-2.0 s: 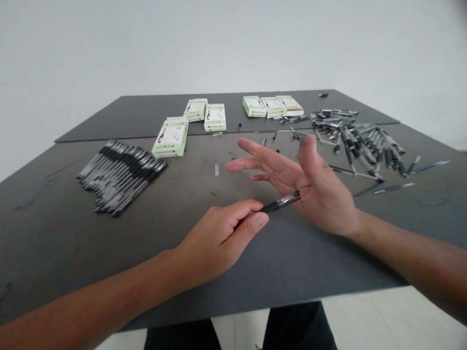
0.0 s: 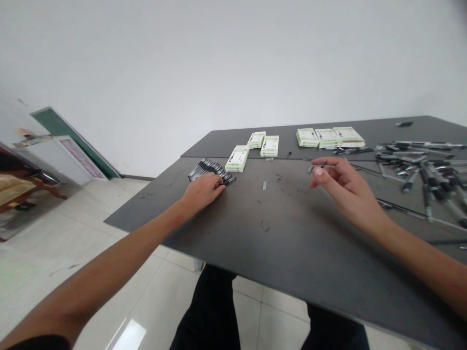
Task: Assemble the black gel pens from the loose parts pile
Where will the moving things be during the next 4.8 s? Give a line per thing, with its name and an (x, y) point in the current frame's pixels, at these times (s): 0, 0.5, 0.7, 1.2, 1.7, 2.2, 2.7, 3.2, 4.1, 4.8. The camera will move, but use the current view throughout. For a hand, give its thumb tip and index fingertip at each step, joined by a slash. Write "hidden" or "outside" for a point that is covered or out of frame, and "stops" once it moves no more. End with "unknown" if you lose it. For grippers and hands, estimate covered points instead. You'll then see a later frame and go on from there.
left hand: (223, 186)/(222, 186) (222, 187)/(223, 188) (246, 199)/(241, 199) (339, 239)/(319, 237) (333, 239)/(315, 242) (334, 240)/(315, 242) (334, 240)/(317, 242) (330, 242)/(316, 242) (327, 241)/(320, 241) (332, 249)/(322, 244)
right hand: (315, 171)/(311, 165) (320, 167)/(317, 162) (326, 161)/(324, 159) (372, 155)/(373, 153) (379, 180)/(380, 179) (408, 207)/(396, 203) (411, 211)/(394, 204) (363, 166)/(360, 162) (379, 149)/(374, 144) (347, 150)/(342, 149)

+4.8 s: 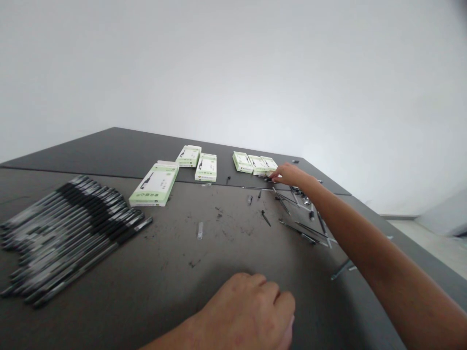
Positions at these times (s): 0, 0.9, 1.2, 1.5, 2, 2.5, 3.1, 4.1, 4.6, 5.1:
clear pen barrel with black grip: (270, 179) (269, 205) (261, 227) (259, 226) (257, 224) (261, 226) (263, 228) (271, 237) (277, 249) (277, 249)
thin black ink refill: hidden hidden hidden hidden hidden (290, 200) (291, 199) (324, 177) (364, 188) (366, 190)
left hand: (288, 320)/(280, 318) (266, 231)/(259, 228) (268, 236)/(269, 246) (265, 235)/(268, 247) (264, 234)/(266, 247) (267, 237)/(269, 252) (268, 239)/(270, 255) (272, 249)/(272, 264) (280, 258)/(280, 275) (280, 260)/(279, 273)
right hand: (274, 181)/(270, 180) (274, 203)/(268, 200) (270, 222)/(262, 214) (299, 163)/(291, 167) (281, 183)/(279, 179) (276, 195)/(282, 197) (278, 193)/(288, 198) (317, 175)/(293, 177) (379, 187)/(324, 220) (380, 189)/(327, 221)

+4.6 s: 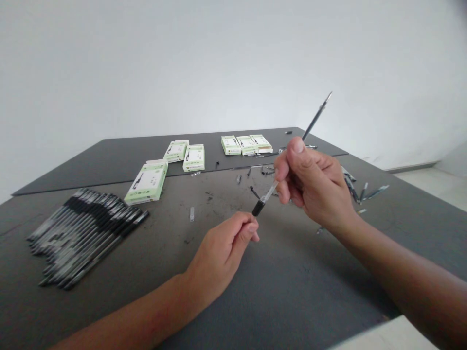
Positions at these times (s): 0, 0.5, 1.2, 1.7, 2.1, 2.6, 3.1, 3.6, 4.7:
clear pen barrel with black grip: (252, 217) (253, 217) (251, 214) (251, 218) (256, 223) (264, 226) (269, 227) (271, 227) (257, 224)
thin black ink refill: (301, 142) (302, 143) (262, 184) hidden hidden hidden hidden hidden hidden
small silver pen tip cone: hidden hidden hidden hidden hidden hidden hidden (260, 153) (265, 184)
left hand: (253, 224)/(257, 238) (254, 226)/(257, 236) (253, 223)/(256, 235) (254, 227)/(257, 238) (256, 231)/(259, 241) (262, 238)/(265, 240) (268, 241)/(268, 241) (271, 243)/(267, 244) (257, 234)/(257, 246)
right hand: (301, 137)/(275, 181) (300, 138)/(276, 181) (293, 153)/(256, 176) (320, 123)/(299, 144) (305, 142)/(302, 155) (268, 161)/(269, 156) (261, 156)/(261, 157) (257, 152)/(262, 155) (264, 184)/(258, 182)

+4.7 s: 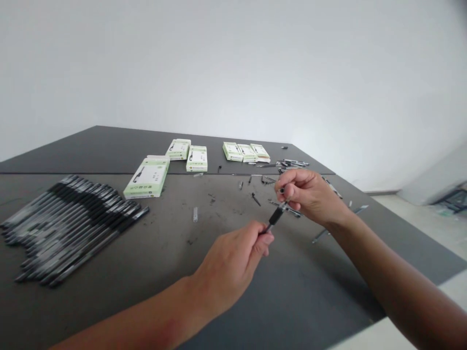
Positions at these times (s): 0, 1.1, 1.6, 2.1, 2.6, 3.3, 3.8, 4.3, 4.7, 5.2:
clear pen barrel with black grip: (267, 227) (272, 232) (272, 235) (273, 238) (273, 237) (265, 225) (262, 223) (266, 227) (268, 229) (264, 225)
small silver pen tip cone: (282, 191) (301, 203) (300, 205) (298, 210) (296, 212) (275, 194) (267, 193) (277, 197) (281, 200) (272, 195)
left hand: (268, 237)/(266, 249) (273, 243)/(272, 254) (273, 245)/(271, 256) (273, 248)/(266, 264) (273, 247)/(270, 261) (269, 235)/(269, 248) (266, 233)/(269, 247) (270, 238)/(270, 253) (274, 244)/(270, 257) (270, 234)/(268, 254)
right hand: (283, 190)/(274, 188) (302, 207)/(292, 189) (301, 210)/(294, 190) (301, 215)/(292, 200) (300, 218)/(289, 206) (294, 201)/(269, 194) (278, 198)/(257, 196) (279, 205)/(257, 197) (271, 209)/(269, 210) (275, 200)/(258, 201)

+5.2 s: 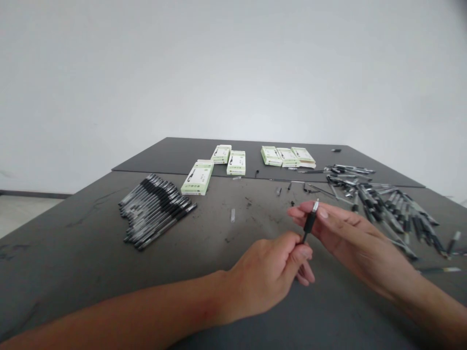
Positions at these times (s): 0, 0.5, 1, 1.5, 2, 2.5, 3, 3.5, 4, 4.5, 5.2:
clear pen barrel with black grip: (304, 237) (305, 237) (304, 239) (303, 239) (299, 238) (300, 238) (301, 235) (297, 232) (296, 227) stops
small silver pen tip cone: (316, 205) (317, 207) (320, 208) (323, 212) (321, 214) (322, 212) (325, 210) (323, 208) (306, 198) (312, 199) (311, 197)
left hand: (311, 249)/(308, 270) (310, 250)/(307, 268) (310, 250)/(307, 270) (306, 247)/(302, 271) (305, 246)/(303, 269) (306, 244)/(304, 265) (307, 243)/(304, 262) (305, 240)/(301, 260) (303, 233)/(301, 254) stops
right hand: (319, 211)/(298, 210) (339, 197)/(297, 201) (316, 213)/(310, 209) (316, 222)/(322, 225) (316, 225)/(326, 226) (318, 224)/(326, 224) (325, 211)/(318, 208) (322, 213)/(317, 199) (307, 200)/(303, 191) (277, 191)/(271, 188) (281, 195)/(276, 187)

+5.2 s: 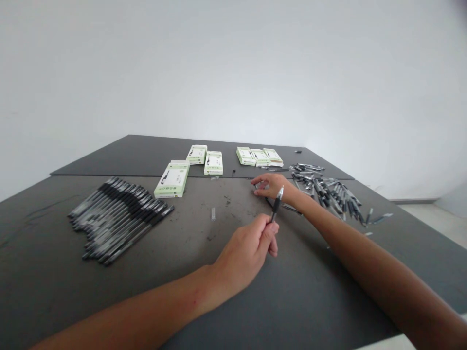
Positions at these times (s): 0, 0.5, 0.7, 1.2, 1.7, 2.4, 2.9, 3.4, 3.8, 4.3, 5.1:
clear pen barrel with black grip: (272, 217) (271, 216) (272, 217) (274, 222) (275, 222) (270, 218) (268, 218) (267, 216) (268, 215) (262, 210) (112, 274)
clear pen cap with black clip: (256, 186) (264, 179) (277, 178) (287, 182) (286, 188) (278, 193) (275, 192) (276, 193) (278, 192) (268, 185) hidden
left hand: (276, 224)/(274, 242) (275, 223)/(275, 241) (275, 224)/(274, 242) (278, 229)/(275, 249) (279, 229)/(277, 247) (275, 225)/(274, 243) (272, 223)/(270, 241) (271, 222)/(268, 240) (271, 220)/(269, 237) (267, 216)/(267, 228) (118, 279)/(119, 278)
right hand: (256, 193)/(252, 185) (265, 188)/(255, 170) (279, 182)/(272, 169) (293, 176)/(284, 171) (290, 181)/(281, 173) (284, 188)/(271, 185) (283, 188)/(266, 182) (283, 189)/(266, 183) (285, 188)/(269, 182) (302, 181)/(290, 157) (283, 201)/(266, 185)

